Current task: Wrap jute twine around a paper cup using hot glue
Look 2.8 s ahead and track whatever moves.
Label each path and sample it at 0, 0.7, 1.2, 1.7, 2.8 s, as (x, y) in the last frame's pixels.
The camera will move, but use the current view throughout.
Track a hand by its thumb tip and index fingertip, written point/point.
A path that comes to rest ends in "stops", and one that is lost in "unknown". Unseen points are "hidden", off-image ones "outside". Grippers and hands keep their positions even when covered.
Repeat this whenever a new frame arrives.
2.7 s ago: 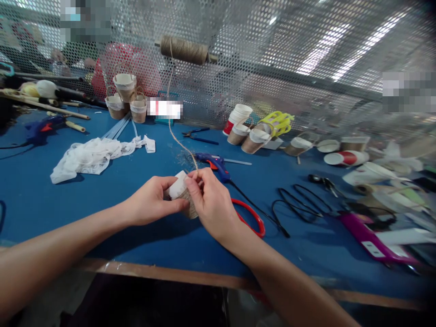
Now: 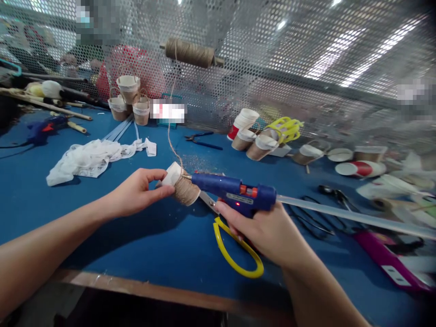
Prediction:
blue hot glue gun: (238, 194) (235, 202) (238, 201) hidden (245, 202)

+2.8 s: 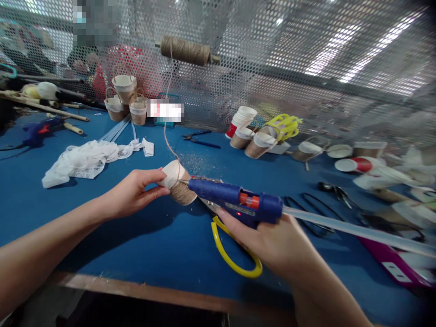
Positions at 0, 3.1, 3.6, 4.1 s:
blue hot glue gun: (240, 200) (249, 190) stops
right hand: (224, 205)/(221, 218) (224, 202)/(254, 234) (225, 202)/(254, 232) (225, 203)/(256, 235)

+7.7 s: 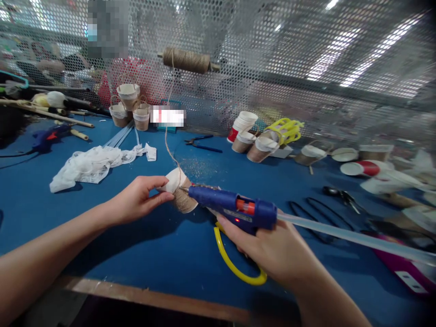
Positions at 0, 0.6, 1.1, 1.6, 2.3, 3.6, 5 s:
twine-wrapped paper cup: (181, 191) (184, 192) (184, 193) (184, 194) (175, 181) (184, 202) (189, 205)
blue hot glue gun: (237, 207) (240, 199) (243, 192) (238, 190) (225, 167) (214, 173) (214, 173)
jute twine strand: (166, 136) (166, 136) (166, 136) (166, 136) (166, 136) (185, 131) (180, 139)
left hand: (173, 193)/(171, 199) (171, 196)/(171, 199) (171, 197)/(170, 200) (170, 198)/(170, 201) (164, 184)/(156, 190) (172, 200)/(171, 203) (173, 201)/(175, 207)

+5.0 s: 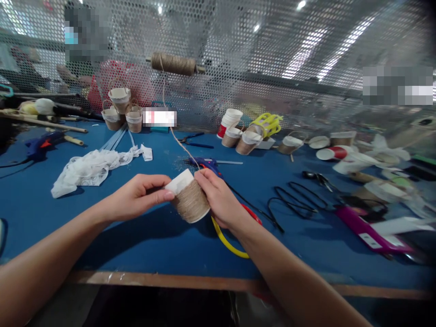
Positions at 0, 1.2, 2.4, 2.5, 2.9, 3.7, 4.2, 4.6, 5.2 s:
twine-wrapped paper cup: (188, 196) (182, 199) (185, 201) (184, 201) (180, 197) (178, 197) (188, 196) (191, 201) (184, 189)
blue hot glue gun: (208, 165) (208, 165) (208, 165) (208, 165) (208, 165) (208, 165) (208, 165) (207, 165) (235, 165)
left hand: (174, 194)/(175, 199) (184, 209)/(180, 201) (186, 209)/(185, 206) (186, 211)/(185, 206) (181, 201)/(177, 206) (181, 203)/(178, 205) (180, 199)/(179, 203) (181, 206)/(184, 207) (173, 195)/(176, 195)
right hand: (193, 171)/(194, 180) (191, 179)/(193, 184) (189, 183)/(186, 185) (189, 183)/(187, 185) (185, 190)/(187, 194) (183, 191)/(185, 195) (215, 160)/(216, 160) (207, 170)/(208, 167) (219, 177)/(219, 184)

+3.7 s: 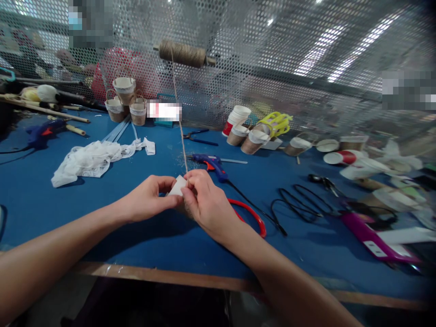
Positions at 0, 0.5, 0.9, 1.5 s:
twine-wrapped paper cup: (181, 193) (192, 192) (194, 198) (187, 185)
blue hot glue gun: (213, 163) (213, 163) (211, 162) (246, 162)
left hand: (183, 199)/(181, 201) (183, 195)/(181, 199) (184, 203)/(186, 204) (176, 191)/(179, 191)
right hand: (186, 188)/(188, 192) (221, 158)/(222, 158) (210, 168)/(212, 164) (226, 175)/(224, 182)

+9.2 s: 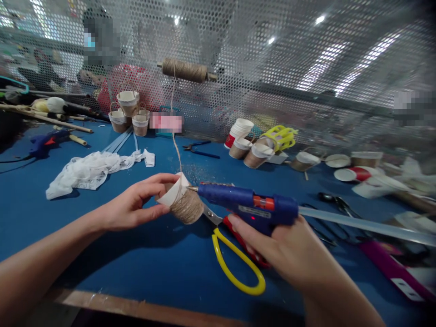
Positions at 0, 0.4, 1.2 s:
right hand: (231, 218)/(240, 238) (232, 210)/(251, 240) (229, 215)/(255, 250)

